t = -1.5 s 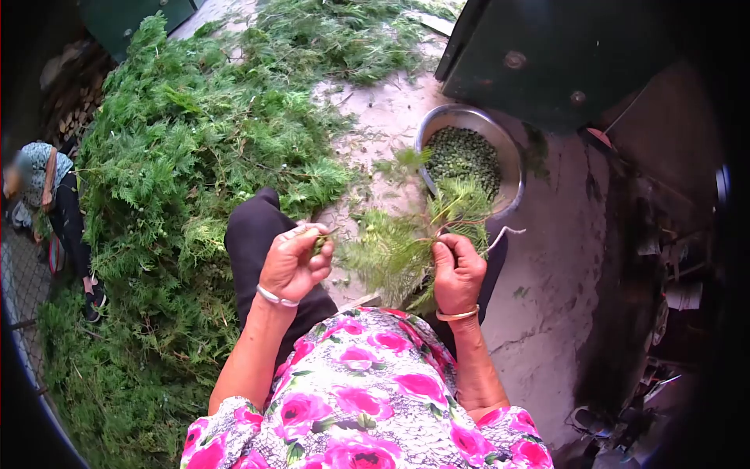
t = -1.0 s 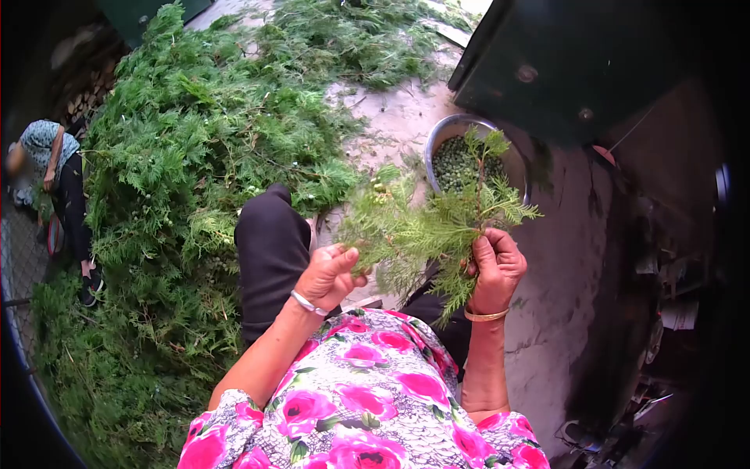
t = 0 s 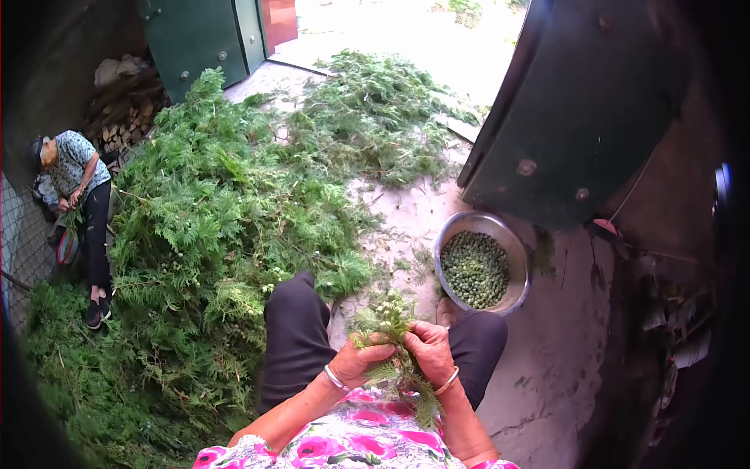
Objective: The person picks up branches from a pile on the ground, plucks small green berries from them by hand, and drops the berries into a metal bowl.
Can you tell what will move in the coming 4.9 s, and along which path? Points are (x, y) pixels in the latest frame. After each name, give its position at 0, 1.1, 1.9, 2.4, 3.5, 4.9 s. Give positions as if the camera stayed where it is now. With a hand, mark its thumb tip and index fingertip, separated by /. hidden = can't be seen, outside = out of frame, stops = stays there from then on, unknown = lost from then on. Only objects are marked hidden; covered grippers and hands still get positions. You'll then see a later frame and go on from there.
small green cypress sprig: (396, 346) (395, 351) (393, 356) (400, 358) (393, 363) (404, 365)
left hand: (388, 347)/(397, 336) (376, 335)/(376, 328) (360, 326)/(360, 321) (331, 311)/(340, 309) (372, 326)/(367, 320) (345, 308)/(346, 306)
right hand: (402, 334)/(393, 329) (392, 347)/(397, 344) (391, 364)/(390, 361) (408, 369)/(402, 364) (385, 373)/(389, 375) (405, 378)/(400, 380)

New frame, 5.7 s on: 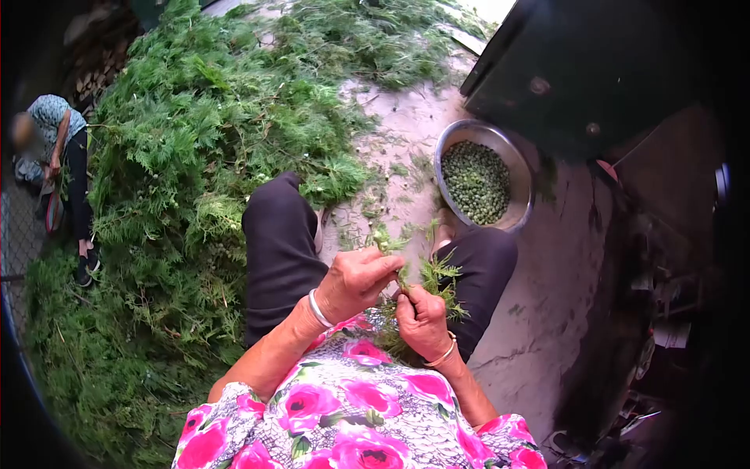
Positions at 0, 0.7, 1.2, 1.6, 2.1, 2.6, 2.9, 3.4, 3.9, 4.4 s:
small green cypress sprig: (410, 285) (432, 288) (428, 279) (411, 292) (404, 290) (438, 277) (450, 270) (452, 267) (450, 282) (478, 265)
left hand: (388, 271)/(398, 257) (512, 68)/(495, 60) (409, 228)/(411, 221) (391, 271)/(390, 254) (362, 227)/(357, 237) (350, 205)/(353, 205) (467, 121)/(447, 90) (425, 271)/(431, 255) (431, 260)/(432, 244) (388, 277)/(391, 271)
right hand: (403, 300)/(403, 299) (424, 298)/(426, 302) (427, 298)/(422, 295) (408, 305)/(411, 305) (402, 303)/(403, 303) (447, 287)/(438, 286) (459, 278)/(448, 274) (459, 262)/(447, 250) (456, 269)/(441, 257) (500, 232)/(482, 228)

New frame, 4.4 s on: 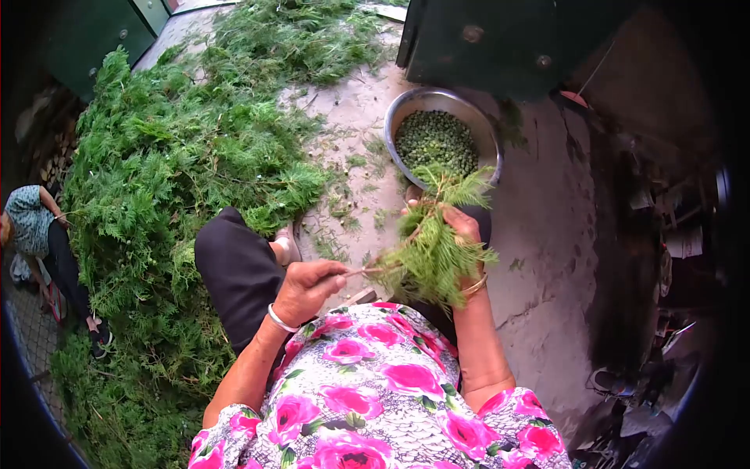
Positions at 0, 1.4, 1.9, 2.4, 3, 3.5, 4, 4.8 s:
small green cypress sprig: (434, 244) (330, 186) (350, 228) hidden hidden hidden hidden hidden
left hand: (343, 281)/(346, 273) (282, 242)/(295, 244) (313, 194)/(315, 197) (391, 88)/(389, 88) (436, 155)/(438, 150) (419, 135)/(422, 134) (431, 140)/(433, 140) (421, 142)/(422, 140)
right hand: (448, 202)/(428, 203) (444, 165)/(437, 164) (410, 172)/(405, 173) (387, 130)/(388, 127) (452, 140)/(444, 141) (453, 141)/(445, 143) (442, 146)/(435, 149) (441, 145)/(435, 147)

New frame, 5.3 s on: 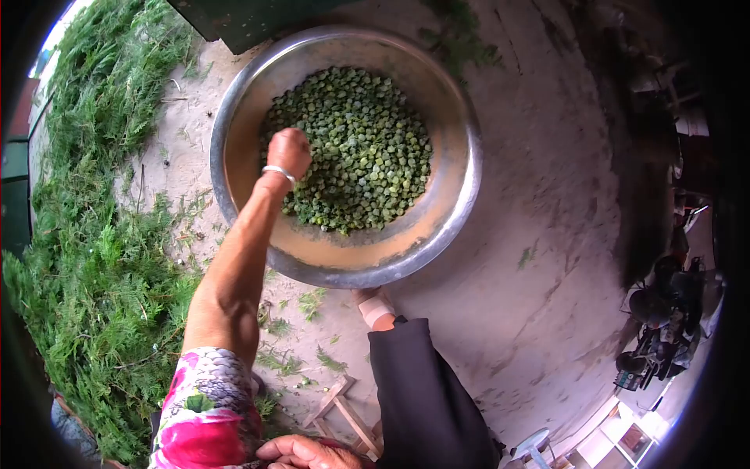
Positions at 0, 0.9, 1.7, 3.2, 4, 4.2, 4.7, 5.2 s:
cluster of green berries with twig bits: hidden (294, 192) (158, 461) (129, 457) (130, 457) (123, 445) hidden hidden
left hand: (301, 149)/(302, 148) (297, 193)/(296, 191) (146, 457)/(147, 447) (117, 452)/(127, 451) (112, 447)/(121, 444) (109, 438)/(113, 432) (189, 386)/(191, 384) (155, 330)/(156, 331)
right hand: outside/(273, 460) outside outside/(137, 436) (129, 460)/(122, 443) (139, 466)/(144, 462) (135, 443)/(128, 429) (168, 418)/(196, 348) (157, 434)/(163, 398)

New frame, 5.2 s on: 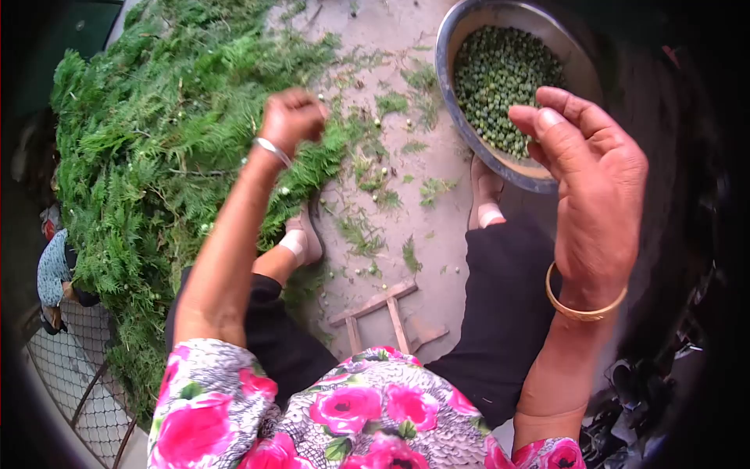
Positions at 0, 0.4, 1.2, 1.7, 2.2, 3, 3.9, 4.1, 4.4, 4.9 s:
left hand: (323, 113)/(320, 115) (358, 274)/(354, 275) (365, 238)/(363, 232) (368, 225)/(362, 226) (373, 199)/(371, 197) (385, 170)/(379, 166) (375, 121)/(374, 119) (381, 123)/(381, 117) (404, 126)/(406, 119) (363, 144)/(387, 141)
right hand: (550, 109)/(542, 97) (549, 135)/(531, 123) (484, 148)/(488, 131) (494, 166)/(499, 154) (492, 159)/(494, 152) (501, 164)/(500, 146) (505, 173)/(502, 155) (509, 165)/(504, 151) (503, 179)/(502, 155) (429, 195)/(448, 122)

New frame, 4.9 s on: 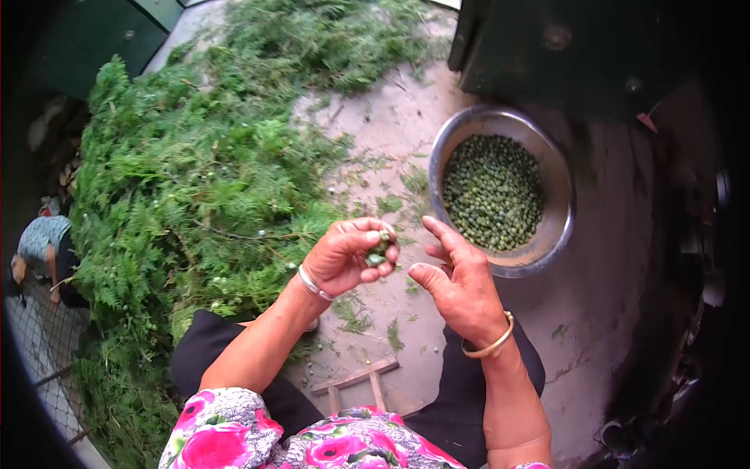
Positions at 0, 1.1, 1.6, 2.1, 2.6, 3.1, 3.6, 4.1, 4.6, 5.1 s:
large cypress branch with berries: (258, 237) (258, 237) (258, 237) (258, 237) (258, 237) (258, 237) (267, 251) (167, 163) (301, 203) (326, 219)
handful of green berries: (377, 249) (347, 273) (336, 253) (355, 259) hidden hidden hidden hidden hidden hidden
left hand: (376, 235)/(391, 234) (345, 247)/(361, 248) (310, 213)/(347, 226) (361, 237)/(367, 234) (419, 201)/(404, 185) (232, 257)/(230, 238) (231, 260)/(232, 255) (155, 198)/(137, 217) (262, 245)/(240, 261) (286, 259)/(265, 261)
right hand: (415, 268)/(430, 224) (392, 251)/(387, 253) (420, 256)/(417, 245) (436, 236)/(439, 237) (515, 216)/(520, 208) (414, 227)/(417, 220) (406, 231)/(411, 222) (370, 249)/(372, 243) (336, 240)/(358, 221) (372, 222)/(366, 222)

